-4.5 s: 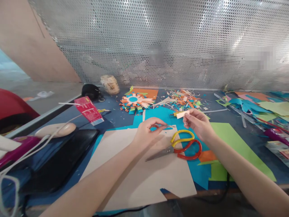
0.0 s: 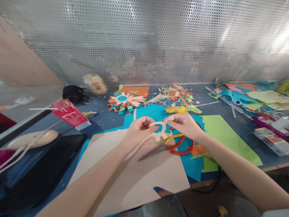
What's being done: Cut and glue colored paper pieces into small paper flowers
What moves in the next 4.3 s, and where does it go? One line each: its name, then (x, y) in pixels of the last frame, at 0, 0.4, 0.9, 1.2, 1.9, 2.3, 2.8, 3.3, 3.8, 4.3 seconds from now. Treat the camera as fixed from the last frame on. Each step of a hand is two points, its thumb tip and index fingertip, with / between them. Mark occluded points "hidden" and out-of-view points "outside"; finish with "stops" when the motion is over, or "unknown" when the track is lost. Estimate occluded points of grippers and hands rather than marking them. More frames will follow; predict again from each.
small cream paper flower with blue center: (159, 130) (160, 130) (159, 129) (159, 130) (159, 130) (160, 129) (161, 124) (156, 122) (151, 118) (147, 116)
cream paper strip: (167, 119) (166, 118) (157, 115) (155, 117) (153, 118) (156, 119) (161, 123) (165, 126) (162, 119) (157, 116)
yellow hot glue gun: (177, 110) (177, 110) (177, 110) (177, 110) (177, 110) (177, 110) (177, 110) (177, 110) (179, 110) (172, 106)
left hand: (162, 126)/(154, 125) (163, 128)/(158, 123) (160, 123)/(157, 122) (157, 121)/(155, 124) (159, 124)/(155, 126) (158, 122)/(159, 124) (159, 119)/(160, 123) (152, 118)/(151, 115) (148, 116)/(147, 114) (144, 115)/(142, 113)
right hand: (166, 122)/(163, 125) (167, 122)/(166, 127) (163, 128)/(164, 122) (164, 129)/(164, 124) (164, 128)/(165, 124) (164, 126)/(166, 125) (168, 122)/(168, 119) (182, 111)/(184, 106) (180, 114)/(184, 114) (176, 114)/(180, 108)

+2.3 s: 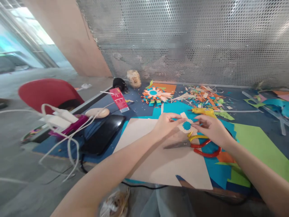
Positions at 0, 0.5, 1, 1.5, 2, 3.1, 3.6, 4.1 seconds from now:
small cream paper flower with blue center: (186, 126) (189, 121) (182, 119) (178, 115) (175, 112) (175, 111) (182, 118) (185, 123)
cream paper strip: (184, 116) (187, 121) (191, 124) (188, 118) (184, 114) (185, 112) (190, 125) hidden
yellow hot glue gun: (205, 113) (205, 113) (205, 113) (207, 112) (202, 106) (202, 106) (203, 114) (201, 114)
left hand: (187, 119)/(186, 121) (188, 117)/(188, 121) (179, 115)/(179, 112) (176, 112)/(175, 110) (172, 110)/(170, 109) (172, 109)/(170, 108) (180, 113)/(178, 111) (184, 116)/(182, 114)
right hand: (191, 124)/(193, 124) (196, 121)/(196, 118) (210, 114)/(212, 109) (208, 117)/(211, 117) (205, 115)/(210, 110) (204, 115)/(209, 111) (199, 117)/(205, 111) (190, 130)/(197, 109)

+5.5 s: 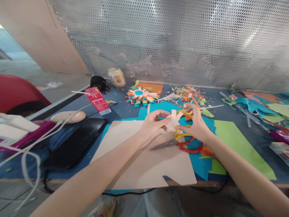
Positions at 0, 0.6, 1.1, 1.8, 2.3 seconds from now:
left hand: (172, 118)/(170, 116) (172, 121)/(172, 118) (166, 109)/(170, 111) (171, 119)/(170, 116) (172, 121)/(171, 113)
right hand: (175, 127)/(184, 106) (180, 122)/(178, 110) (178, 124)/(181, 127) stops

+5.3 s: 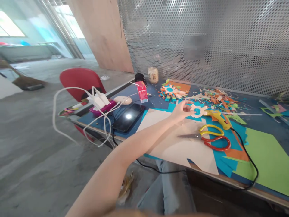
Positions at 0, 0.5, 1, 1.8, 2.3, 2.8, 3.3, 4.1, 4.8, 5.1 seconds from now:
small cream paper flower with blue center: (197, 111) (201, 115) (201, 112) (199, 114) (198, 120) (198, 120) (198, 120) (201, 116) (200, 119) (199, 119)
left hand: (196, 112)/(193, 104) (199, 117)/(198, 107) (199, 114)/(197, 105) (199, 114)/(196, 105) (198, 113)/(196, 105) (198, 113)/(195, 104) (198, 114)/(196, 106) (196, 107)/(193, 103) (197, 109)/(194, 105) (197, 110)/(194, 105)

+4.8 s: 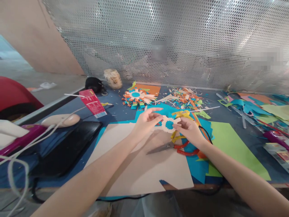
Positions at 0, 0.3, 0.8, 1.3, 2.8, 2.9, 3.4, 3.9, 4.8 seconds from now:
left hand: (164, 116)/(162, 110) (164, 116)/(162, 111) (154, 130)/(155, 122) (146, 120)/(148, 118) (161, 136)/(164, 126) (160, 133)/(165, 126) (160, 131)/(165, 122) (157, 118)/(157, 113) (165, 126)/(170, 126)
right hand: (173, 125)/(176, 126) (172, 126)/(176, 128) (176, 122)/(180, 121) (174, 124)/(173, 117) (167, 142)/(159, 131) (167, 142)/(159, 133) (167, 142)/(159, 135) (183, 118)/(191, 115) (181, 118)/(186, 114)

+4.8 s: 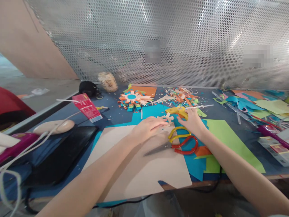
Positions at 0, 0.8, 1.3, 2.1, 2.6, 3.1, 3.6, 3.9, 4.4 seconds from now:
yellow hot glue gun: (179, 112) (182, 105) (181, 106) (180, 106) (180, 106) (180, 106) (186, 107) (188, 105) (187, 111)
cream paper strip: hidden (153, 116) (155, 113) (155, 112) (156, 113) (156, 111) (156, 111) (156, 111) (158, 113)
left hand: (162, 126)/(167, 126) (159, 117)/(159, 116) (155, 114)/(154, 112) (153, 114)/(153, 112) (154, 114)/(154, 112) (154, 113)/(154, 110) (155, 113)/(154, 111) (157, 114)/(155, 111) (157, 115)/(155, 113)
right hand: (178, 117)/(182, 114) (181, 113)/(190, 108) (180, 117)/(189, 100) (182, 115)/(189, 97) (182, 115)/(188, 97) (182, 116)/(187, 98) (185, 113)/(192, 102) (187, 111)/(194, 103) (189, 116)/(195, 106)

